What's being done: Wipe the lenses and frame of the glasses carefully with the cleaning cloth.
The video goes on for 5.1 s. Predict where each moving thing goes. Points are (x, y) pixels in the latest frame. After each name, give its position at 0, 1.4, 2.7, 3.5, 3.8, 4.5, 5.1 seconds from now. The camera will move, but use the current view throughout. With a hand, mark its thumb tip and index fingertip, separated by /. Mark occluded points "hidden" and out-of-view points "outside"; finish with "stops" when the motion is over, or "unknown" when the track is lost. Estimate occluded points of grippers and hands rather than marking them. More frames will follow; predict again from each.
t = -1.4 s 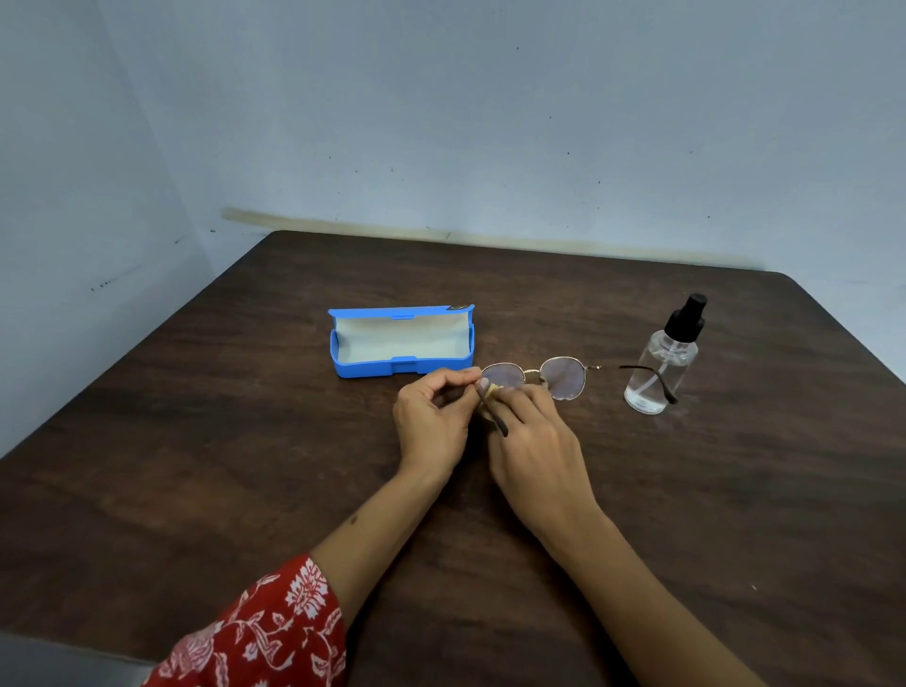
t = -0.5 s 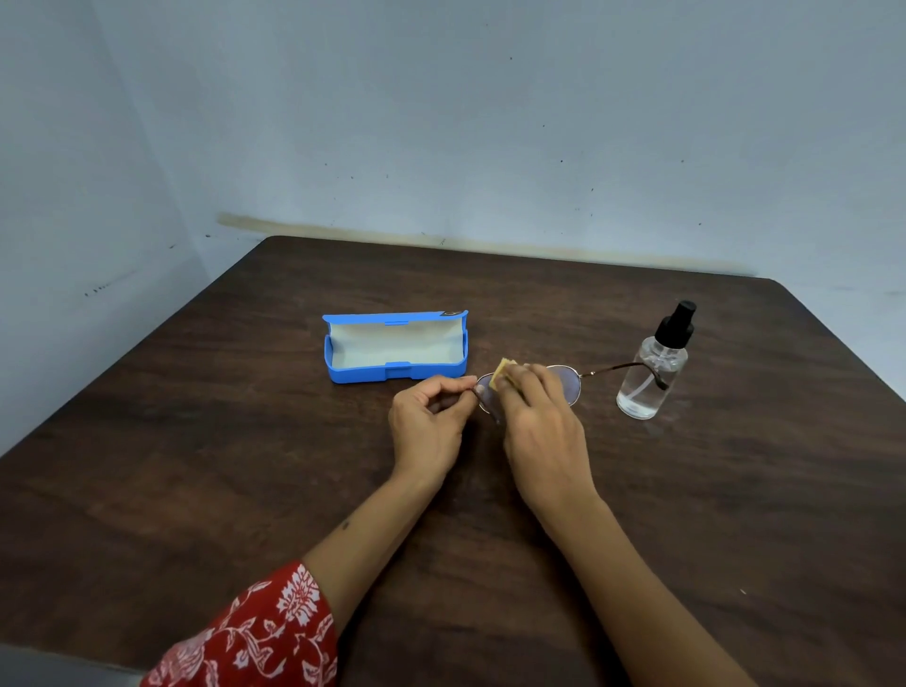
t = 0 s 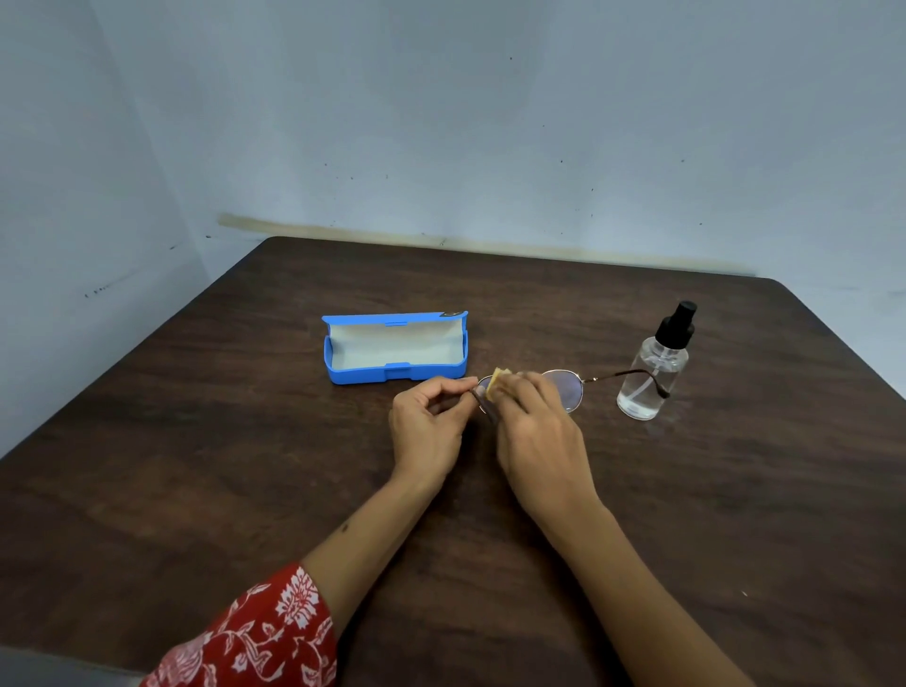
metal-framed glasses: (538, 382) (544, 384) (532, 383) (515, 375) stops
yellow cleaning cloth: (498, 381) (501, 370) (490, 397) (488, 400) (496, 399) (559, 377) (540, 376)
left hand: (479, 392)/(479, 378) (482, 393)/(480, 379) (482, 392)/(478, 381) (469, 386)/(469, 380) (464, 385)/(462, 385) (463, 385)/(463, 381) (462, 381)/(461, 374)
right hand: (502, 410)/(495, 391) (504, 402)/(501, 382) (505, 418)/(484, 399) (510, 427)/(488, 410) (519, 420)/(497, 400) (573, 427)/(552, 388) (554, 417)/(535, 386)

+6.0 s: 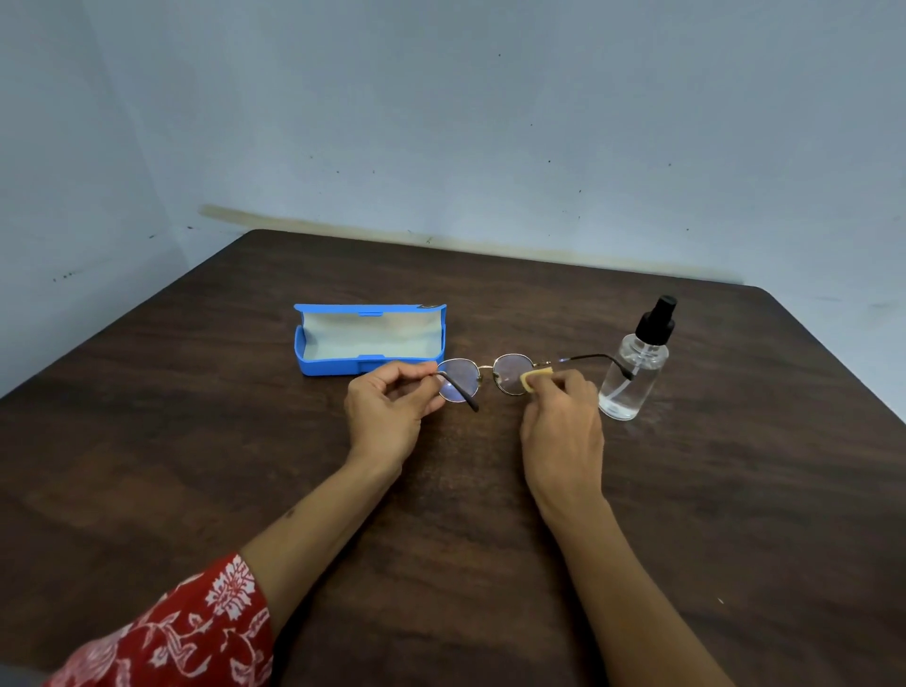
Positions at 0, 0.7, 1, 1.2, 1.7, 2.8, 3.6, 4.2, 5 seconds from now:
yellow cleaning cloth: (535, 378) (535, 375) (534, 377) (514, 374) (532, 371) (527, 369) (531, 364) (528, 365) (505, 379)
right hand: (543, 402)/(529, 379) (545, 403)/(530, 380) (543, 404)/(528, 379) (523, 406)/(507, 381) (538, 394)/(531, 367) (529, 390)/(522, 367) (532, 389)/(527, 364) (534, 402)/(523, 369) (513, 419)/(505, 386)

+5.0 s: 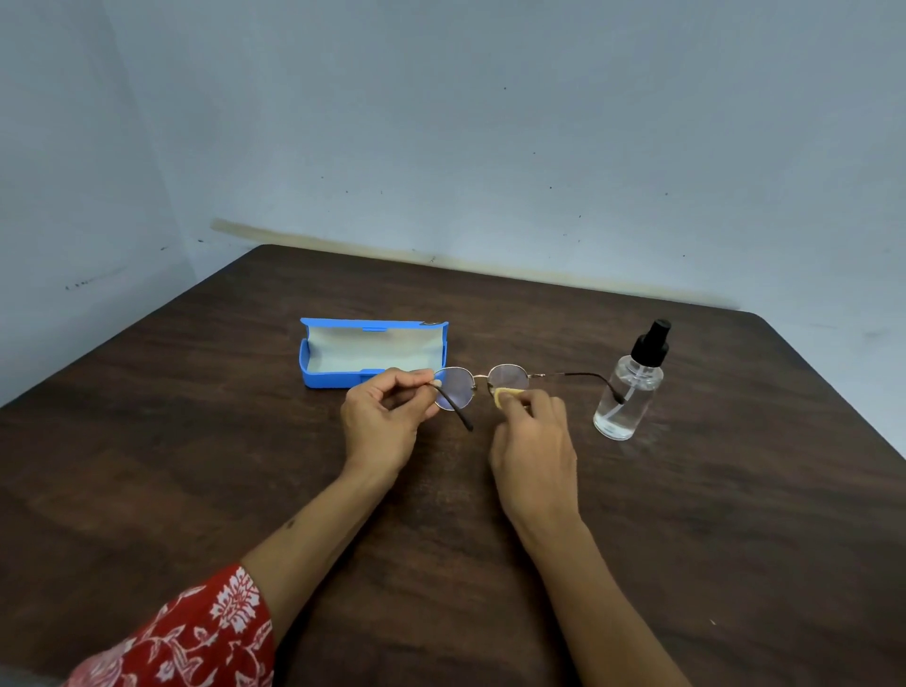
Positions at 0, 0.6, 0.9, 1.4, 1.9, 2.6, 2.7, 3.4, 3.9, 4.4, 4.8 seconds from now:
metal-framed glasses: (481, 380) (483, 382) (483, 381) (483, 383) (477, 380) (486, 385) (481, 387) (502, 375) (502, 348) (493, 342) (502, 354)
yellow cleaning cloth: (504, 395) (527, 395) (532, 391) (513, 392) (568, 398) (545, 393) (541, 398) (553, 399) (534, 397) (447, 350) (454, 351)
left hand: (435, 386)/(432, 376) (436, 387)/(435, 378) (437, 387)/(435, 377) (437, 388)/(435, 379) (424, 376)/(424, 375) (425, 382)/(427, 364) (420, 380)/(425, 366) (444, 354)/(456, 362) (443, 341)/(450, 349) (433, 337)/(444, 345) (438, 345)/(449, 356)
right hand: (511, 435)/(504, 403) (533, 427)/(523, 400) (537, 429)/(527, 403) (517, 433)/(510, 408) (580, 413)/(561, 389) (549, 384)/(546, 374) (544, 385)/(539, 381) (567, 382)/(557, 379) (522, 399)/(536, 377) (456, 363)/(447, 357) (456, 372)/(451, 356)

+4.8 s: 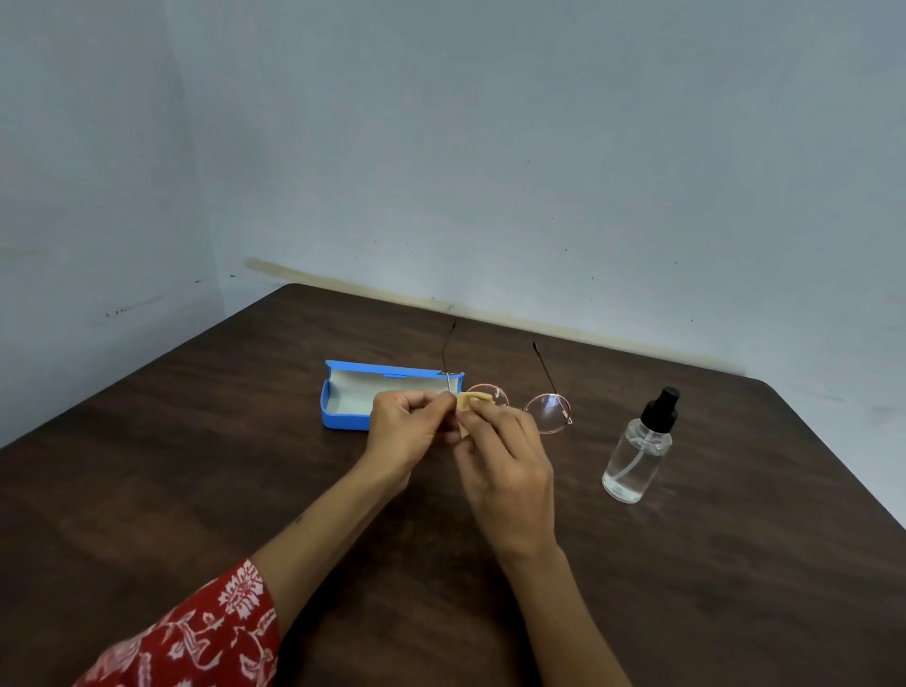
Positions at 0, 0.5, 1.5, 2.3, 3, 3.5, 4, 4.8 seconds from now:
metal-framed glasses: (517, 409) (506, 404) (495, 408) (503, 401) (498, 404) (503, 400) (502, 390) (497, 394)
yellow cleaning cloth: (471, 404) (474, 407) (492, 392) (494, 392) (468, 417) (472, 403) (483, 397) (479, 399)
left hand: (455, 396)/(466, 407) (448, 395)/(456, 406) (443, 395)/(452, 405) (446, 389)/(453, 402) (442, 391)/(449, 404) (448, 387)/(454, 399) (445, 383)/(449, 389) (440, 384)/(443, 391)
right hand: (472, 425)/(469, 409) (473, 428)/(470, 412) (494, 419)/(489, 389) (498, 418)/(493, 389) (473, 438)/(466, 413) (478, 433)/(470, 405) (487, 421)/(482, 392) (488, 425)/(479, 395)

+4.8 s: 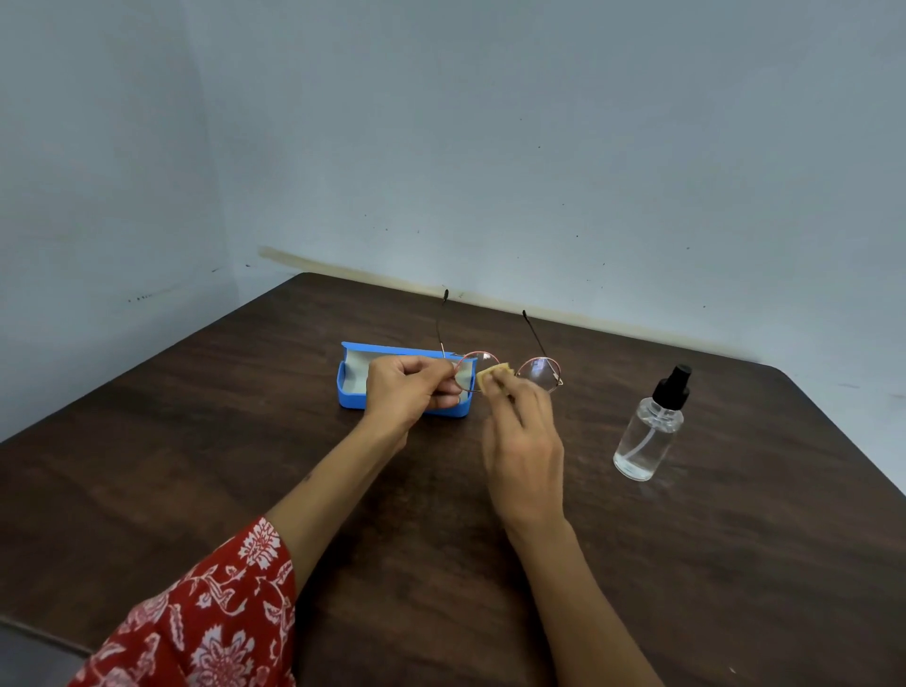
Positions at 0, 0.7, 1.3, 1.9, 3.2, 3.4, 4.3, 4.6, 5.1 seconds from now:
yellow cleaning cloth: (493, 377) (475, 380) (505, 384) (542, 377) (523, 381) (546, 377) (543, 379) (555, 383) (547, 382)
right hand: (501, 402)/(492, 373) (486, 405)/(475, 376) (511, 406)/(505, 378) (539, 403)/(545, 371) (520, 413)/(528, 374) (533, 413)/(547, 371) (534, 414)/(545, 373) (541, 415)/(556, 371) (536, 415)/(549, 371)

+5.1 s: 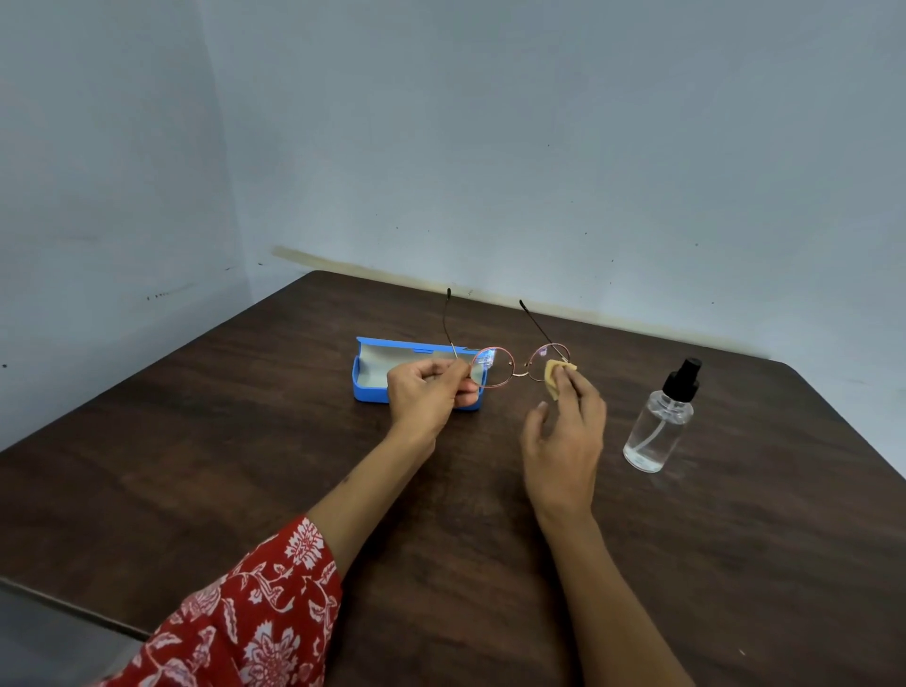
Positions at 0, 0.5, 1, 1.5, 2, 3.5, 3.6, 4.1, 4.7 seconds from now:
yellow cleaning cloth: (558, 374) (540, 372) (521, 368) (532, 363) (559, 367) (555, 370) (539, 368) (565, 376) (558, 367)
right hand: (547, 406)/(560, 364) (532, 406)/(542, 366) (520, 402)/(526, 363) (530, 399)/(539, 358) (545, 404)/(562, 361) (540, 404)/(556, 361) (529, 406)/(542, 360) (546, 405)/(566, 365) (549, 403)/(561, 360)

